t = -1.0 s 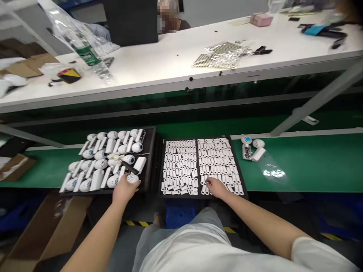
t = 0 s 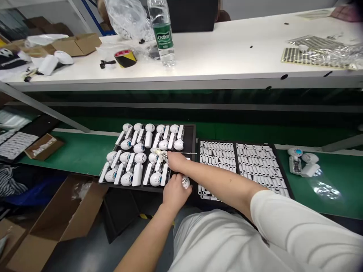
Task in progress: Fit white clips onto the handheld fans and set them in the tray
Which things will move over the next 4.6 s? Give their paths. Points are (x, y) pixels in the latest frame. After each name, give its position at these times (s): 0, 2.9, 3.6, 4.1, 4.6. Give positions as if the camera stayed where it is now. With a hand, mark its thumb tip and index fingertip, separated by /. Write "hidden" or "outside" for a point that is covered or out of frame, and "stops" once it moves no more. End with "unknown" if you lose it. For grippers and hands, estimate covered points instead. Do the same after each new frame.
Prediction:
white handheld fan with blue center: (185, 182) (224, 177) (231, 171) (226, 169) (230, 173)
padded mallet with black handle: (163, 156) (256, 186) (250, 173) (272, 181) (252, 199)
thin metal pry tool: (189, 153) hidden (240, 175) (240, 175) hidden
white plastic clip: hidden (232, 187) (230, 180) (226, 175) (230, 182)
left hand: (186, 185)/(182, 176) (229, 194)/(220, 171) (233, 188)/(230, 172) (231, 184)/(226, 170) (233, 185)/(228, 173)
right hand: (167, 162)/(169, 157) (231, 188)/(233, 181) (242, 173)/(244, 166) (261, 186)/(254, 186) (242, 199)/(237, 196)

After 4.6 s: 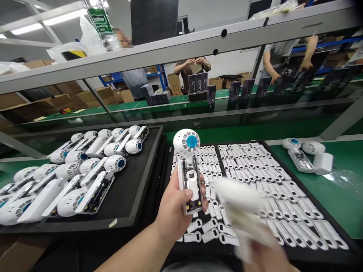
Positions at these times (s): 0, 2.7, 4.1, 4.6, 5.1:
white handheld fan with blue center: (188, 165) (207, 131) stops
white handheld fan with blue center: (137, 142) (179, 164) (184, 167) (184, 160) (190, 163)
padded mallet with black handle: (247, 223) (258, 182) (246, 174) (344, 222) (217, 206)
white plastic clip: hidden (207, 194) (187, 179) (188, 173) (192, 180)
left hand: (195, 187)/(191, 170) (186, 187)/(180, 163) (192, 192)/(190, 167) (197, 186)/(192, 168) (199, 198)/(194, 171)
right hand: (232, 231)/(225, 228) (215, 196)/(207, 190) (255, 178)/(254, 182) (271, 223)/(244, 225) (228, 223)/(223, 228)

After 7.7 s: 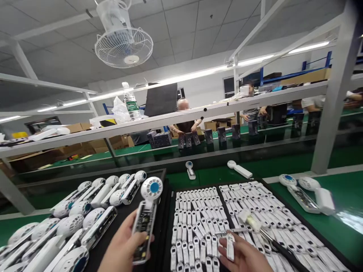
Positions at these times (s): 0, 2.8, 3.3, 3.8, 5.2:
white handheld fan with blue center: (146, 217) (182, 245) (198, 235) (219, 240) (177, 181)
padded mallet with black handle: (265, 236) outside outside hidden (267, 234)
white plastic clip: (230, 246) outside (207, 258) (228, 258) hidden
left hand: (147, 231)/(144, 208) outside/(180, 254) (195, 240)/(204, 227) (236, 250)/(233, 256) (140, 194)/(138, 186)
right hand: (227, 236)/(228, 232) outside outside unknown

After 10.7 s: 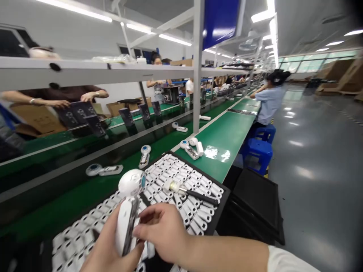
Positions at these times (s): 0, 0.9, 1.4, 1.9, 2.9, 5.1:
white handheld fan with blue center: (129, 208) (106, 206) (100, 204) (92, 209) (96, 210) (123, 217)
padded mallet with black handle: (187, 192) (180, 193) (128, 224) (173, 239) (181, 184) (181, 184)
white plastic clip: (136, 229) (112, 220) (107, 227) (97, 225) (100, 231) hidden
left hand: (143, 229)/(129, 199) (119, 237)/(119, 203) (117, 239)/(113, 207) (87, 222)/(101, 213) (111, 210)/(112, 213) (134, 222)/(130, 220)
right hand: (123, 241)/(138, 219) (188, 194)/(191, 195) (153, 234)/(152, 242) (152, 218)/(156, 214) (152, 207)/(152, 207) (166, 213)/(169, 215)

